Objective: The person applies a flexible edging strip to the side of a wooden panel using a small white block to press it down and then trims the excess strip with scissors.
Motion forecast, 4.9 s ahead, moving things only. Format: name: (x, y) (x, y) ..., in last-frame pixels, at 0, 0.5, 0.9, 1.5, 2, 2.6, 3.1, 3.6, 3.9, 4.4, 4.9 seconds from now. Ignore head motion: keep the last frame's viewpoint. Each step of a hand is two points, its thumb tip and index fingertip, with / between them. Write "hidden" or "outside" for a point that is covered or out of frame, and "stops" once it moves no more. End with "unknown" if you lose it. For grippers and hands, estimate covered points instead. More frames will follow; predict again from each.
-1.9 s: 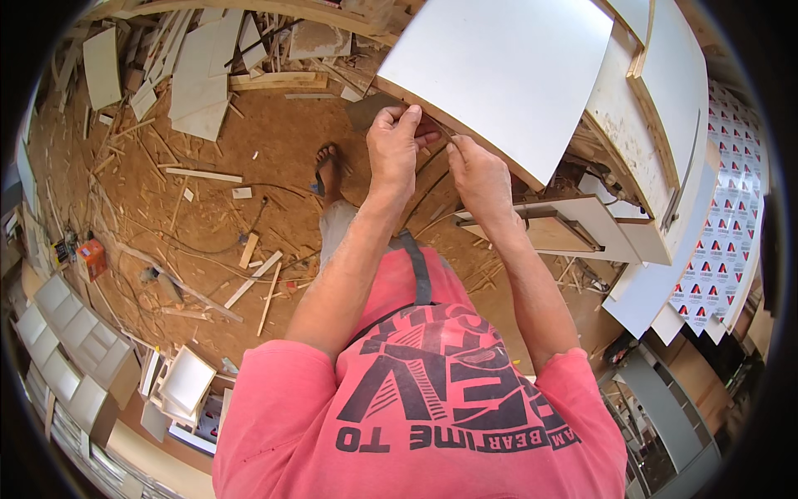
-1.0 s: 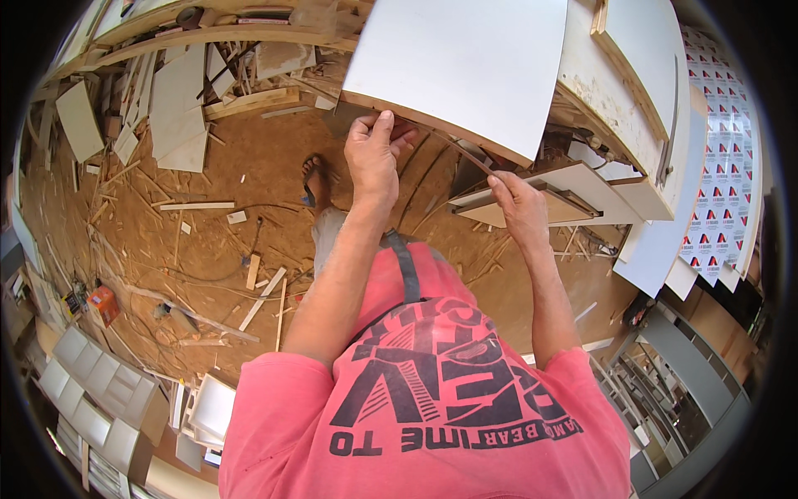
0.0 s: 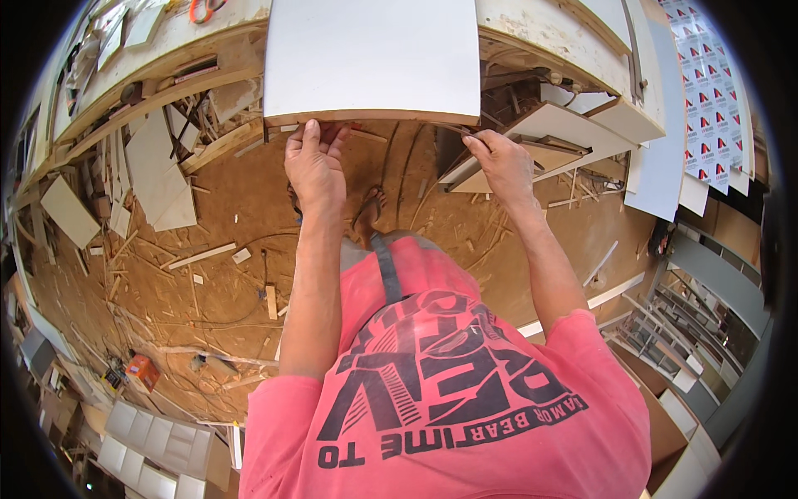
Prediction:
thin dark edging offcut: (393, 121) (393, 120) (395, 120) (411, 123) (475, 116) (548, 144) hidden hidden (110, 10) (98, 21) hidden
small white block: (145, 25) (145, 25) (145, 25) (145, 25) (145, 25) (145, 25) (145, 25) (145, 25) (151, 28) outside (236, 30)
left hand: (309, 122)/(312, 120) (305, 123)/(306, 121) (305, 122)/(305, 121) (409, 145)/(405, 134) (460, 124)/(470, 112) (513, 196)/(527, 139) (276, 80)/(304, 55) unknown
right hand: (469, 139)/(477, 145) (476, 137)/(478, 122) (476, 136)/(477, 128) (478, 131)/(478, 123) (473, 133)/(475, 133) (604, 150)/(604, 111) unknown

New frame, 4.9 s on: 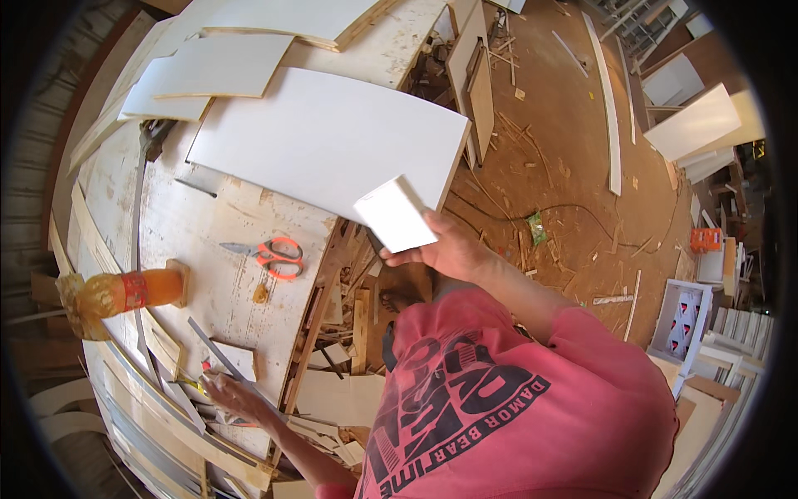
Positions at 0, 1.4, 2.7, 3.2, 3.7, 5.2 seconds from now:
long white laminated panel: (330, 135) (337, 151) (332, 156) (336, 152) (345, 156) (323, 139)
small white block: (395, 216) (439, 247) (460, 265) (412, 280) (415, 258) (402, 235)
left hand: (220, 376)/(205, 376) (371, 218)/(365, 217) (372, 230)/(371, 231) (391, 273)/(400, 260) (376, 252)/(381, 244) (369, 219)/(367, 223)
right hand: (428, 206)/(388, 212) (445, 263)/(429, 247) (467, 267)/(455, 260) (434, 306)/(427, 279) (421, 114)/(420, 115) (416, 104)/(413, 106)

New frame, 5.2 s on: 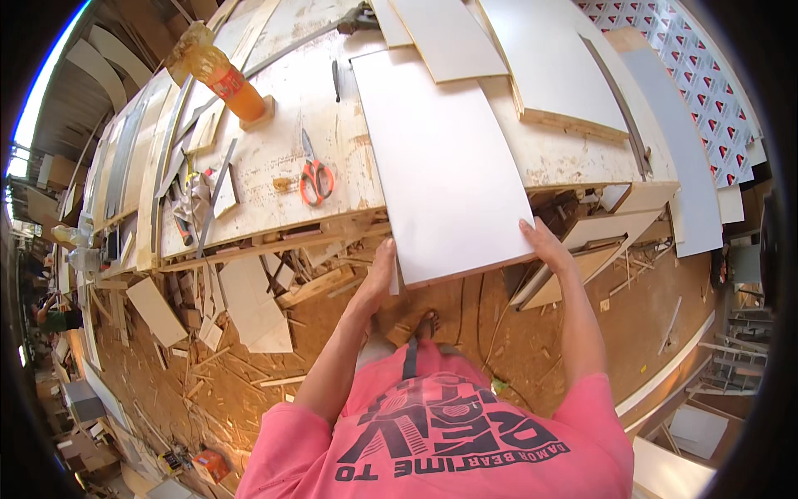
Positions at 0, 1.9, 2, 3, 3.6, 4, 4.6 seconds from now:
long white laminated panel: (439, 162) (444, 92) (433, 84) (377, 48) (482, 26) (713, 266) (671, 381)
small white block: (394, 274) hidden hidden (252, 210) stops
left hand: (391, 239)/(393, 241) (254, 193)/(256, 180) (250, 196)/(239, 190) (279, 87)/(275, 68) (245, 7)/outside (650, 204)/(643, 153) (641, 371)/(651, 346)
right hand: (520, 221)/(521, 220) (647, 155)/(603, 88) (662, 141)/(614, 76) (663, 97)/(588, 26) unknown

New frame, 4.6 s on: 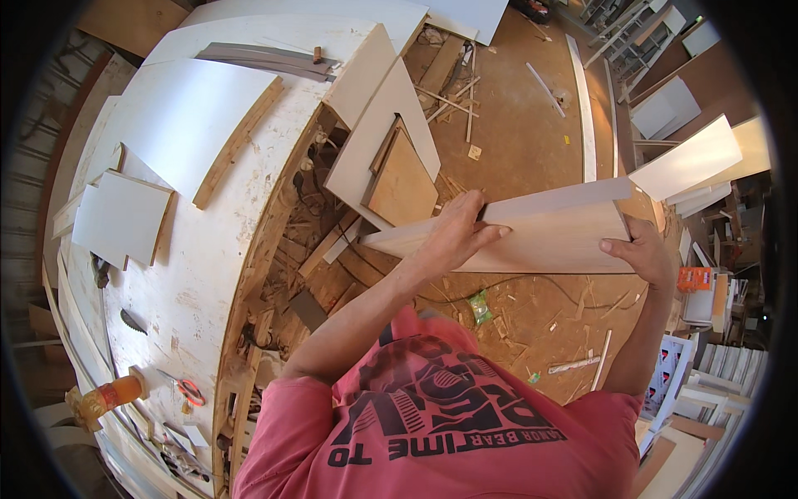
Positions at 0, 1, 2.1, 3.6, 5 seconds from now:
long white laminated panel: (524, 235) (460, 215) (433, 178) stops
wide white laminated panel: (193, 122) (193, 122) (207, 121) (210, 125) (221, 136)
left hand: (499, 234)/(485, 199) (333, 373)/(323, 373) (212, 197)/(200, 199) (152, 217)/(161, 215) (204, 289)/(216, 269)
right hand: (599, 236)/(599, 216) (468, 195)/(475, 196) (379, 202)/(380, 200) (273, 67)/(280, 71) (236, 106)/(250, 106)

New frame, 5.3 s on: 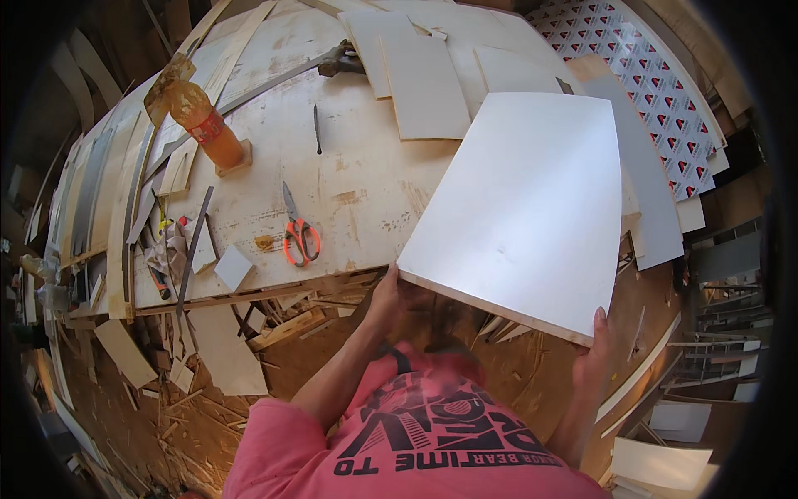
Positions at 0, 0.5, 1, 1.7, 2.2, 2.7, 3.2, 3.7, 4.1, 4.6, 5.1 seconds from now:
wide white laminated panel: (530, 212) (523, 236) (530, 276) (431, 323) (412, 261) (412, 249) (421, 248) (427, 253) (424, 252) (433, 250) (441, 245)
orange-handled scissors: (298, 233) (298, 233) (298, 233) (281, 205) (250, 205) (238, 215) stops
white panel with bare wood edge: (517, 69) (517, 69) (517, 69) (517, 69) (517, 69) (517, 69) (517, 69) (517, 69) (517, 69) (517, 69) (575, 130)
left hand: (396, 263)/(419, 264) (385, 280)/(406, 281) (354, 283)/(355, 282) (295, 230)/(295, 211) (258, 225)/(259, 210) (254, 242)/(254, 222) (305, 326)/(300, 299) (297, 335)/(297, 307) (333, 329)/(332, 296) (447, 266)/(447, 234) (450, 252)/(444, 222)
right hand: (604, 315)/(597, 304) (607, 296)/(589, 279) (598, 337)/(593, 315) (428, 410)/(448, 390) (363, 325)/(378, 313) (399, 329)/(398, 323) (489, 322)/(494, 317) (484, 322)/(489, 318) (506, 333)/(502, 335) (546, 210)/(555, 198) (532, 181)/(539, 167)

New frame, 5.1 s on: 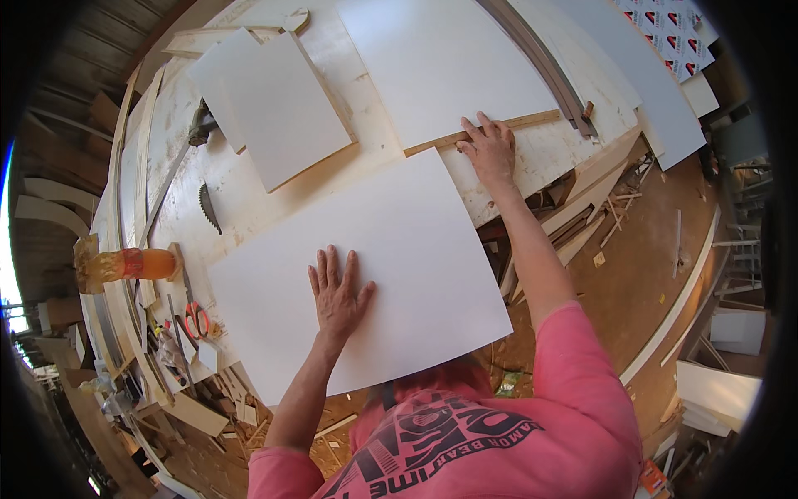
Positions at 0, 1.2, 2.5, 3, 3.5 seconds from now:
wide white laminated panel: (362, 274) (351, 279) (282, 305) stops
white panel with bare wood edge: (449, 69) (427, 39) (275, 157) stops
dark edging strip: hidden hidden hidden (100, 360) (102, 336)
left hand: (370, 282)/(351, 252) (421, 179)/(408, 167) (186, 420)/(188, 415) (156, 416)/(156, 413) (129, 353)/(127, 355)
right hand: (460, 142)/(463, 120) (445, 105)/(452, 83) (356, 289)/(364, 265) (246, 354)/(245, 339) (245, 385)/(249, 374)

